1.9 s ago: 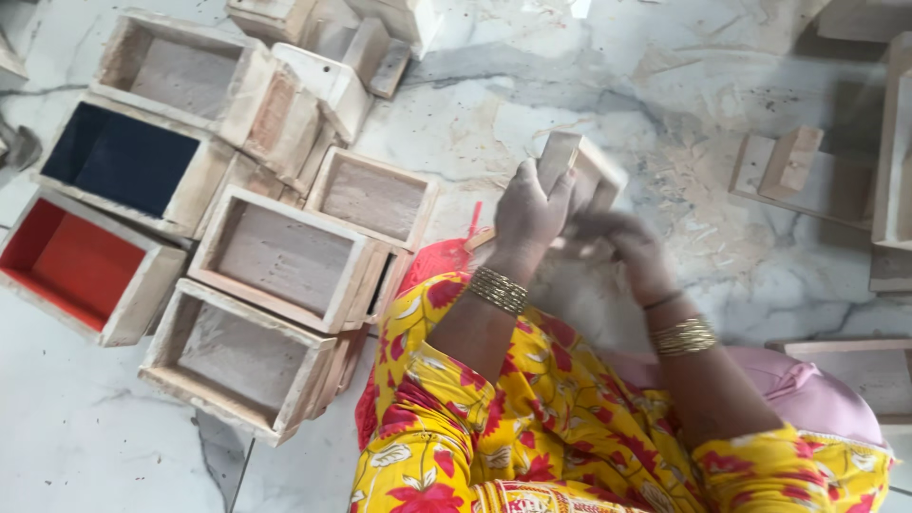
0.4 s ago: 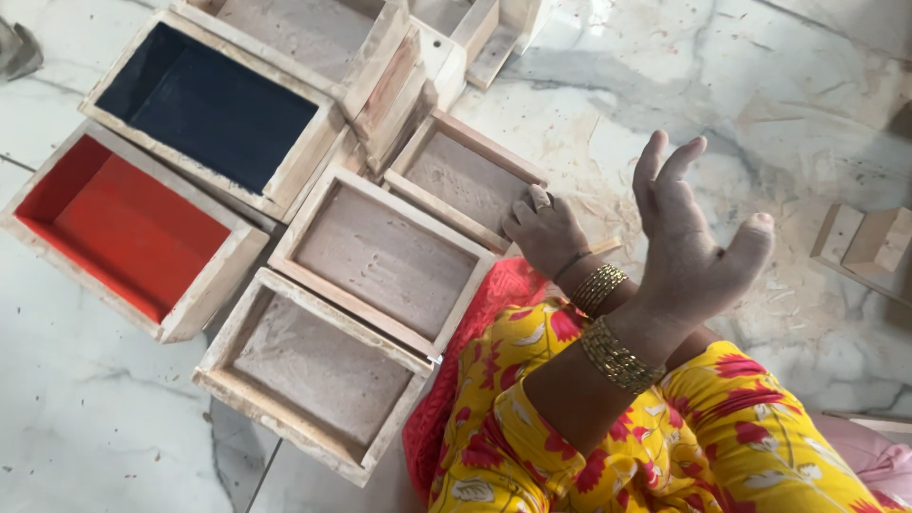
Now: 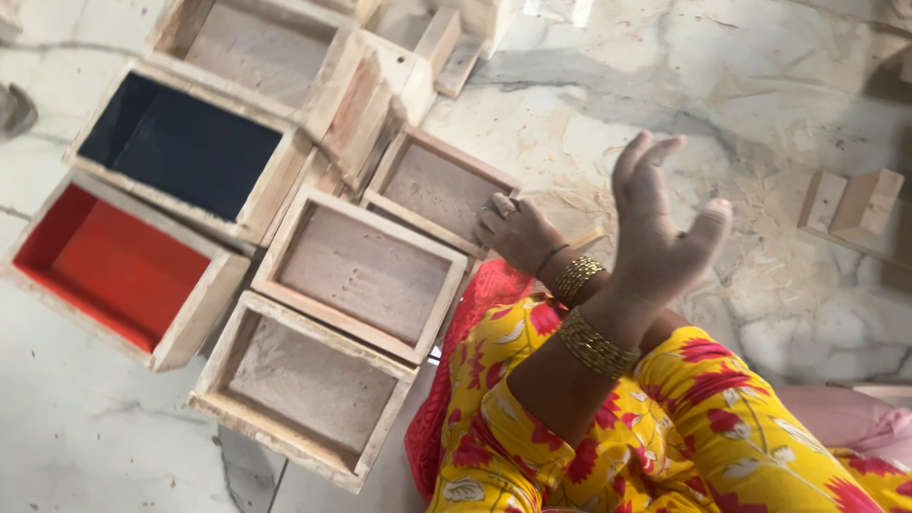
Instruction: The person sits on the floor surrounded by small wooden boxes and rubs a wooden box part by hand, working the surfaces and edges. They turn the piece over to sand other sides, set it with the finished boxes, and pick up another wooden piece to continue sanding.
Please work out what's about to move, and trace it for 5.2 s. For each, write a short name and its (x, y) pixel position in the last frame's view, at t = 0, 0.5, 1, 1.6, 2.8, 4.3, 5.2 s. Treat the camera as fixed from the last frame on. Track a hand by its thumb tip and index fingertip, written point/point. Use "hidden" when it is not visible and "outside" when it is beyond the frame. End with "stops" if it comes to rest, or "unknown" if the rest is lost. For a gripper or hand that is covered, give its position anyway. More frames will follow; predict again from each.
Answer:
small shallow wooden tray: (881, 393) (881, 393) (881, 393) (879, 410) (744, 317) (688, 241) (627, 244)
dark sandpaper piece: hidden hidden hidden hidden hidden (724, 229) (625, 242)
left hand: (719, 205)/(673, 148) (703, 218)/(673, 158) (639, 209)/(619, 152) (660, 288)/(671, 264) (700, 324)/(725, 257) (660, 262)/(629, 239) (582, 195)/(589, 211)
right hand: (491, 235)/(485, 225) (479, 236)/(476, 233) (680, 286)/(687, 260) (821, 438)/(832, 411) (775, 338)/(762, 311) (731, 236)/(733, 213) (628, 269)/(634, 229)

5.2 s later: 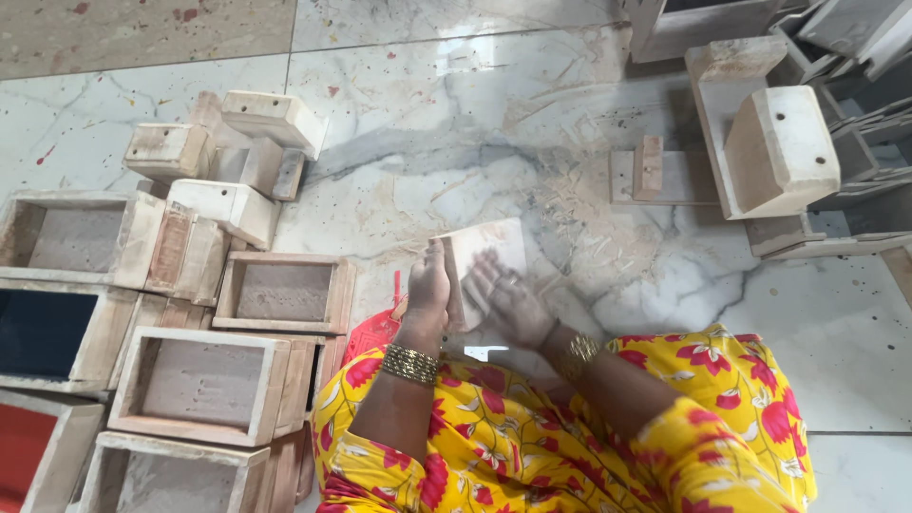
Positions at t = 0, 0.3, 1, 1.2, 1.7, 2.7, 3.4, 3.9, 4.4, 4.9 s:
small shallow wooden tray: (482, 268) (474, 263) (485, 253) (500, 268) (500, 256) (516, 236) (525, 239) (522, 241) (518, 255) (520, 251)
dark sandpaper piece: (482, 266) (491, 273) (537, 266) (539, 265) (530, 220) (503, 241) (559, 214) (560, 213) (547, 223) (556, 214)
left hand: (432, 239)/(453, 249) (435, 246)/(447, 239) (477, 266)/(449, 211) (486, 262)/(471, 236) (500, 261)/(473, 246) (514, 266)/(494, 255) (523, 268)/(506, 232) (516, 268)/(498, 230) (511, 285)/(498, 246) (514, 284)/(493, 243)
right hand: (492, 288)/(484, 253) (496, 294)/(493, 256) (549, 289)/(525, 247) (559, 284)/(537, 236) (532, 271)/(527, 226) (527, 283)/(507, 245) (557, 250)/(548, 208) (559, 243)/(554, 204) (557, 253)/(542, 212) (562, 256)/(550, 213)

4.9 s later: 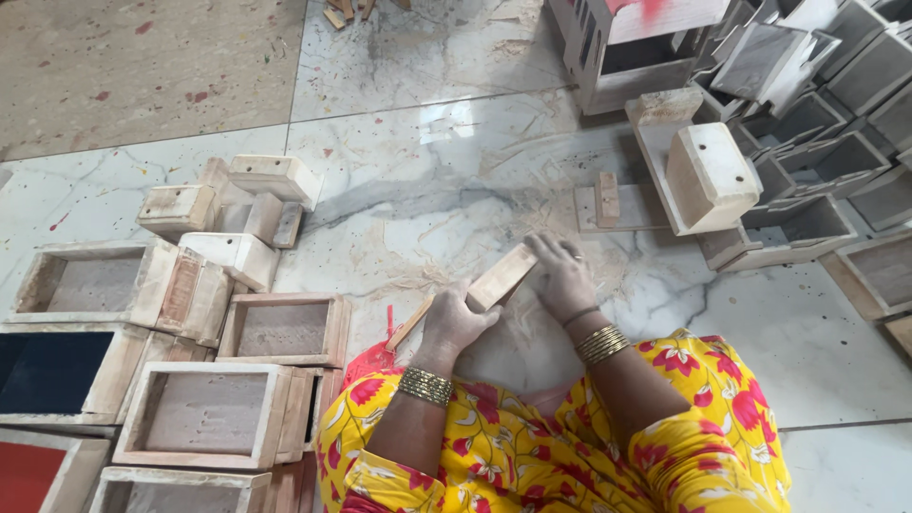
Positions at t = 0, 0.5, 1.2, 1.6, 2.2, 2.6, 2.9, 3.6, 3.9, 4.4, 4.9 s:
small shallow wooden tray: (502, 279) (489, 282) (485, 294) (487, 295) (487, 301) (503, 293) (496, 296) (494, 284) (501, 278) (525, 274) (515, 269)
dark sandpaper piece: (532, 245) (504, 262) (486, 275) (497, 269) (498, 285) (541, 275) (480, 282) hidden hidden hidden hidden
left hand: (499, 309)/(477, 274) (491, 304)/(475, 267) (488, 318)/(468, 280) (490, 311)/(474, 272) (482, 321)/(471, 282) (479, 313)/(469, 279) (480, 317)/(464, 284) (492, 296)/(468, 261) (491, 302)/(473, 266) (482, 302)/(474, 285) (499, 299)/(480, 266)
right hand: (541, 282)/(526, 244) (505, 297)/(487, 268) (507, 299)/(489, 266) (514, 316)/(502, 264) (504, 306)/(495, 265) (543, 287)/(529, 258) (510, 308)/(491, 270) (502, 346)/(468, 329) (513, 330)/(498, 312) (510, 314)/(493, 303) (502, 319)/(493, 312)

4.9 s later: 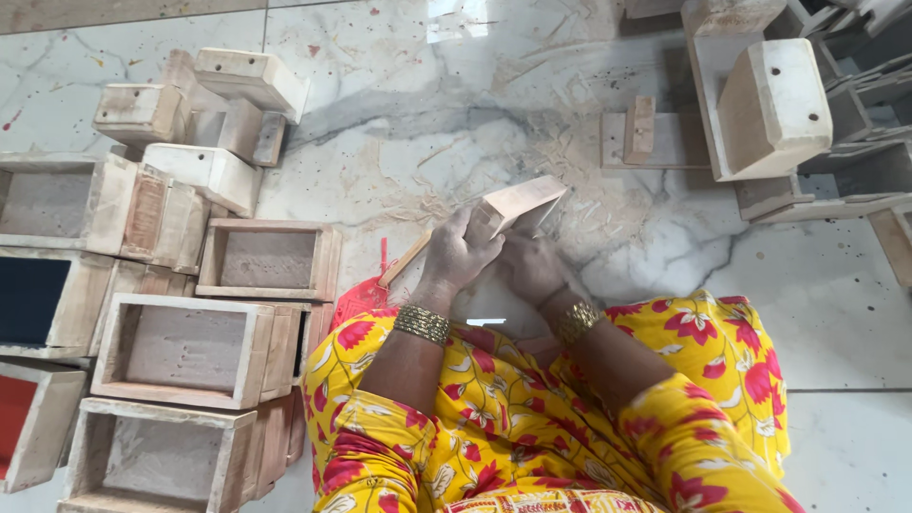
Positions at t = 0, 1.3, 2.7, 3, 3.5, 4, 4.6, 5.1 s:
small shallow wooden tray: (522, 207) (501, 212) (513, 225) (501, 219) (485, 249) (482, 247) (520, 230) (502, 209)
dark sandpaper piece: hidden hidden (545, 199) (525, 201) (507, 217) (504, 226) (498, 211) (491, 195)
left hand: (502, 238)/(483, 200) (489, 242)/(486, 190) (494, 260)/(481, 235) (487, 251)/(477, 237) (438, 207)/(455, 228) (425, 210)/(450, 212) (457, 242)/(466, 233) (489, 244)/(481, 229)
right hand: (503, 257)/(493, 249) (498, 283)/(482, 275) (547, 241)/(542, 205) (526, 243)/(515, 206) (531, 252)/(518, 209) (495, 252)/(501, 218) (586, 173)/(584, 162) (515, 239)/(496, 204)

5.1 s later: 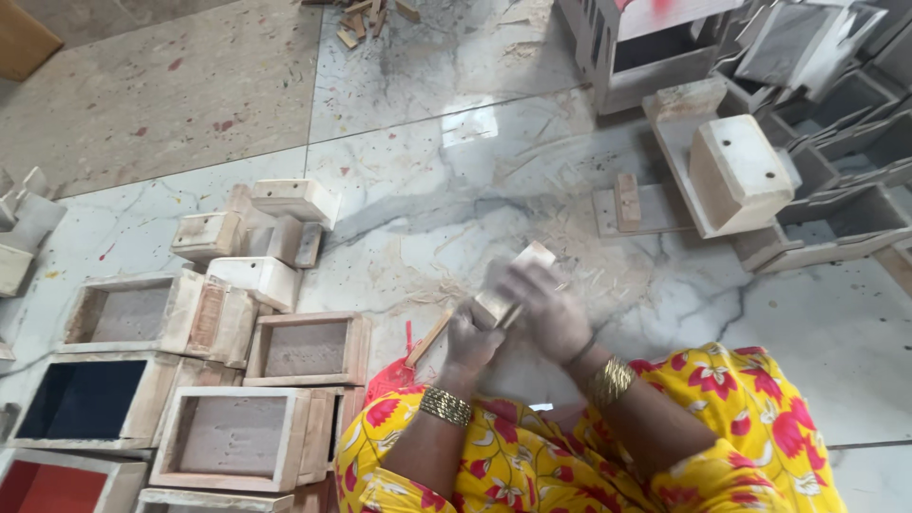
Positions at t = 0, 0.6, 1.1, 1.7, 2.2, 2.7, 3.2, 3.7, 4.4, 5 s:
small shallow wooden tray: (513, 286) (519, 302) (513, 307) (524, 310) (522, 304) (519, 302) (532, 302) (321, 292) (292, 339) (288, 341)
dark sandpaper piece: (500, 275) (528, 257) (535, 267) (550, 280) (552, 272) (556, 272) (575, 266) (548, 308) (550, 318) (536, 323)
left hand: (505, 320)/(497, 306) (519, 325)/(507, 299) (510, 342)/(497, 304) (524, 342)/(517, 310) (514, 331)/(506, 308) (516, 333)/(501, 303) (541, 330)/(524, 306) (392, 287)/(381, 279) (348, 301)/(357, 300) (360, 316)/(357, 306)
right hand: (528, 313)/(505, 282) (541, 301)/(520, 265) (557, 290)/(537, 258) (555, 308)/(548, 270) (557, 312)/(542, 275) (563, 297)/(554, 261) (586, 288)/(574, 248) (553, 317)/(541, 292) (564, 332)/(535, 310) (543, 337)/(527, 320)

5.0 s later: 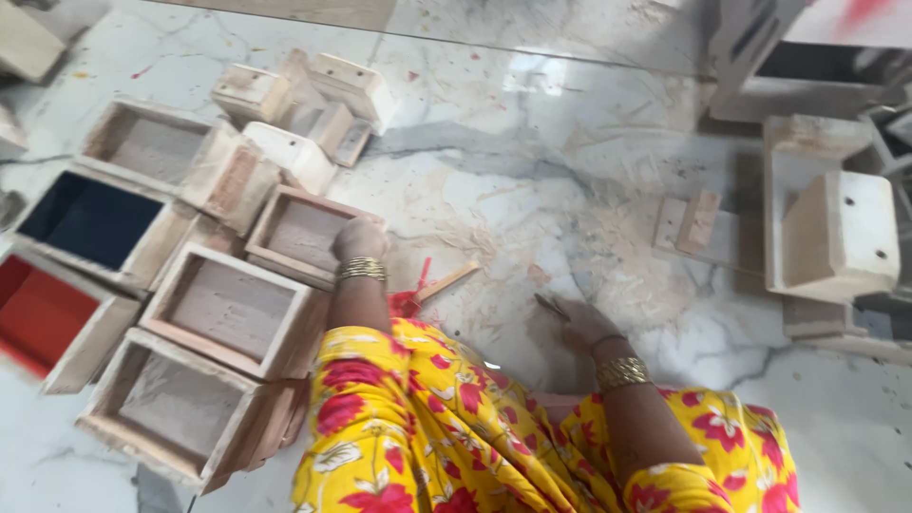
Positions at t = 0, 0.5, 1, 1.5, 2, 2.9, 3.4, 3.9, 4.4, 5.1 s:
small shallow wooden tray: outside outside outside outside (907, 433) (799, 425) (612, 436) (585, 343) (568, 249) (559, 251)
dark sandpaper piece: (551, 306) (606, 250) (828, 407) (866, 391) hidden hidden (652, 384) (630, 293) (651, 249) (623, 234)
grey notched open box: (852, 321) (852, 321) (852, 321) (852, 321) (800, 328) (818, 338) stops
left hand: (385, 235)/(384, 224) (441, 242)/(420, 214) (522, 425)/(529, 392) (517, 396)/(518, 361) (522, 398)/(527, 359) (555, 367)/(567, 314) (590, 415)/(602, 400) (546, 347)/(556, 324) (559, 278)/(546, 257) (538, 286)/(531, 265)
right hand: (554, 322)/(544, 300) (619, 284)/(602, 244) (818, 421)/(840, 417) (851, 396)/outside (811, 424)/(824, 428) (777, 416)/(789, 392) (636, 412)/(625, 397) (620, 315)/(634, 275) (647, 248)/(673, 214) (627, 269)/(614, 225)

